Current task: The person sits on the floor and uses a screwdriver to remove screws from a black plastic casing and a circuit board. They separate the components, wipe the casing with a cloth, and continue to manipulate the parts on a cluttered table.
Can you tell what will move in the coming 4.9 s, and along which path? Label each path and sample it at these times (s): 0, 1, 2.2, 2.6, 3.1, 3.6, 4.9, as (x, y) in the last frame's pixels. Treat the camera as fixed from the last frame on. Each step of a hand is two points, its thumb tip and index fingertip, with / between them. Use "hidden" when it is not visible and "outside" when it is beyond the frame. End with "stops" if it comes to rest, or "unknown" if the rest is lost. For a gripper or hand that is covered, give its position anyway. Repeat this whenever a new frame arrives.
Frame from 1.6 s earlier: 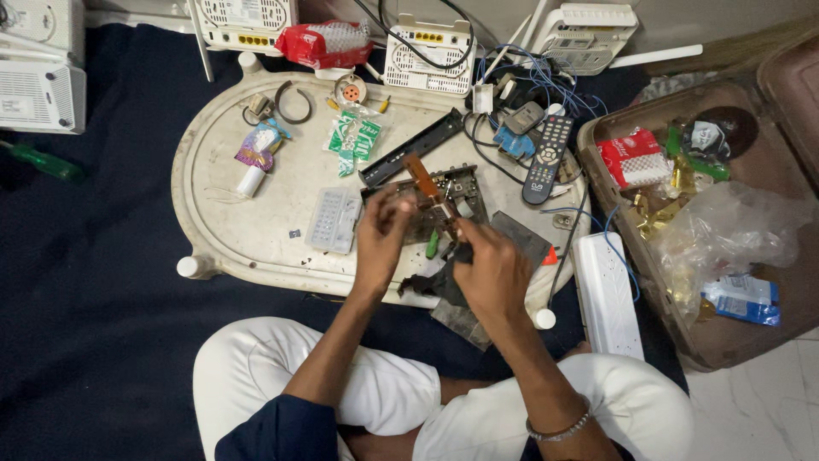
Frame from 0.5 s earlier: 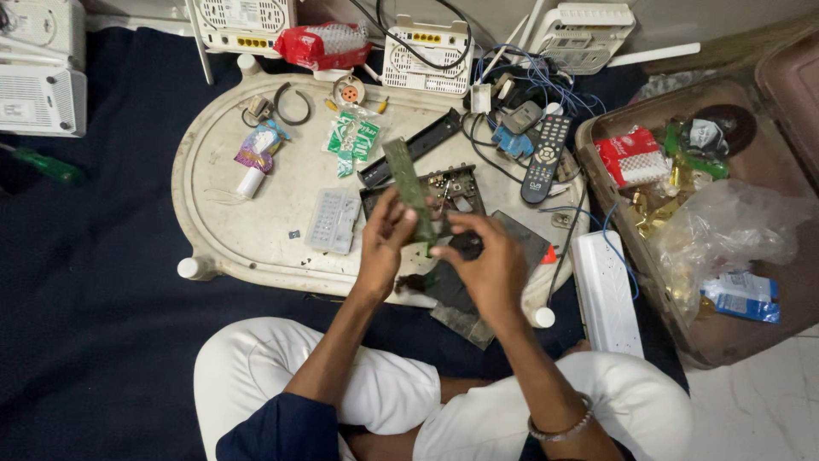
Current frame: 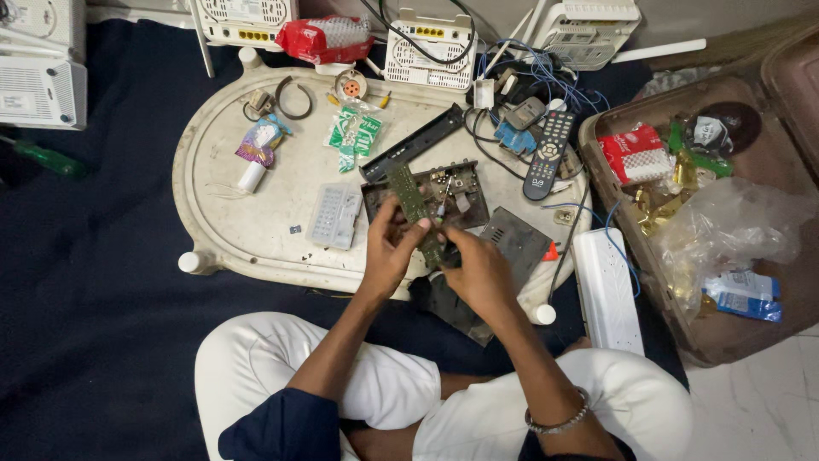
narrow green circuit board: (415, 211) (389, 209) (403, 224) (405, 213) (400, 208) (402, 206) (400, 213)
open black casing base with electronics: (427, 202) (420, 216) stops
black cloth: (444, 292) (444, 292) (444, 292) (444, 292) (444, 292) (444, 292) (444, 256)
left hand: (425, 223)/(421, 189) (433, 231)/(438, 229) (412, 254)/(388, 215) (421, 254)/(416, 219) (435, 256)/(444, 235) (432, 260)/(441, 237) (402, 237)/(382, 181)
right hand: (442, 263)/(441, 228) (464, 224)/(464, 227) (459, 241)/(459, 219) (464, 216)/(464, 207) (471, 216)/(458, 208) (465, 223)/(457, 203) (484, 252)/(483, 216)

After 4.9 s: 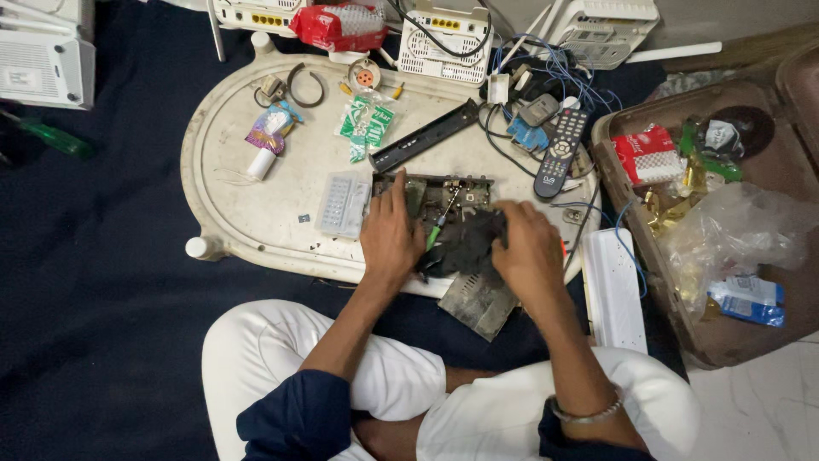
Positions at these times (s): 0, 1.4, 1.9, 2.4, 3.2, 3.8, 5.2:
dusty black vented casing cover: (486, 292) (491, 236) (436, 174) (449, 181) (476, 174) (482, 205) (481, 184)
black cloth: (468, 243) (607, 174) (590, 181) (603, 179) (451, 220) (506, 171) (453, 202)
left hand: (414, 225)/(397, 168) (454, 221)/(466, 231) (421, 207)/(459, 199) (428, 201)/(426, 181) (409, 199)/(432, 190) (430, 210)/(448, 194) (407, 212)/(441, 205)
right hand: (497, 244)/(498, 208) (622, 193)/(673, 182) (608, 194)/(654, 173) (601, 188)/(640, 165) (450, 250)/(449, 225) (475, 221)/(471, 173) (442, 249)/(432, 208)

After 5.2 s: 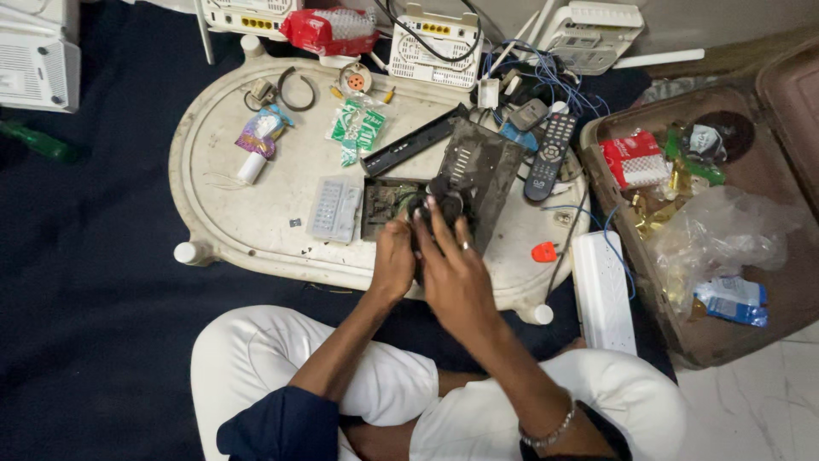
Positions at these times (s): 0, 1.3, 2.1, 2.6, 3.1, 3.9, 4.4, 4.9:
dusty black vented casing cover: (470, 190) (473, 220) (479, 221) (472, 230) (477, 219) (480, 231) (484, 234) (466, 220)
black cloth: (442, 207) (482, 174) (490, 175) (514, 169) (543, 172) (508, 175) (539, 159) (527, 207)
left hand: (396, 217)/(430, 210) (436, 235)/(444, 221) (425, 226)/(441, 214) (419, 221)/(444, 213) (437, 229)/(447, 216) (441, 235)/(446, 215) (462, 259)/(458, 235) (450, 241)/(432, 216)
right hand: (431, 254)/(421, 214) (448, 216)/(455, 170) (442, 227)/(443, 180) (460, 204)/(463, 163) (475, 201)/(494, 157) (456, 214)/(459, 168) (493, 192)/(505, 154) (528, 197)/(533, 171)

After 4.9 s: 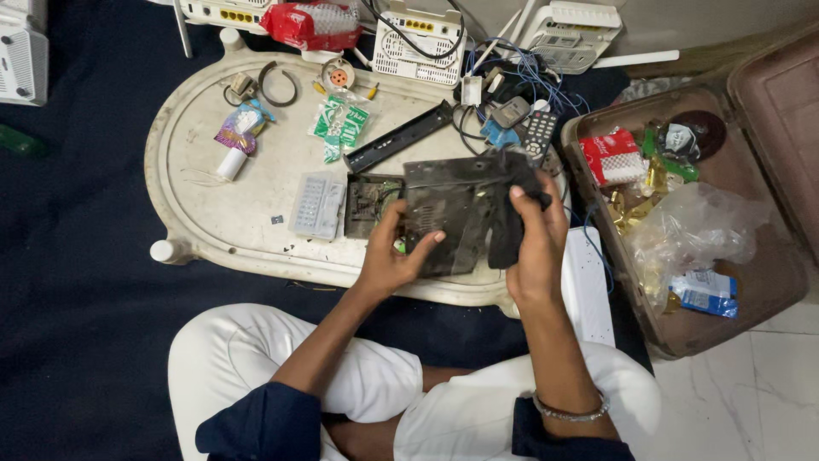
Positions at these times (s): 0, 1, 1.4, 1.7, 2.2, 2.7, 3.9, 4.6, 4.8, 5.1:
dusty black vented casing cover: (454, 215) (440, 224) (442, 226) (442, 226) (443, 226) (442, 233) (442, 231) (443, 229) (440, 231) (431, 228)
black cloth: (514, 202) (484, 179) (487, 181) (478, 181) (480, 184) (470, 184) (483, 191) (441, 210) (479, 193) (471, 197)
left hand: (439, 236)/(421, 211) (430, 236)/(424, 225) (438, 242)/(428, 234) (438, 245)/(432, 234) (443, 246)/(433, 241) (446, 253)/(438, 240) (441, 255)/(435, 244) (447, 266)/(439, 263) (437, 254)/(433, 240) (434, 256)/(430, 239)
right hand: (516, 193)/(520, 167) (468, 224)/(462, 191) (471, 231)/(464, 195) (476, 228)/(463, 195) (472, 234)/(462, 198) (466, 243)/(450, 209) (466, 216)/(471, 193) (424, 259)/(419, 231) (458, 222)/(463, 198) (439, 247)/(439, 214)

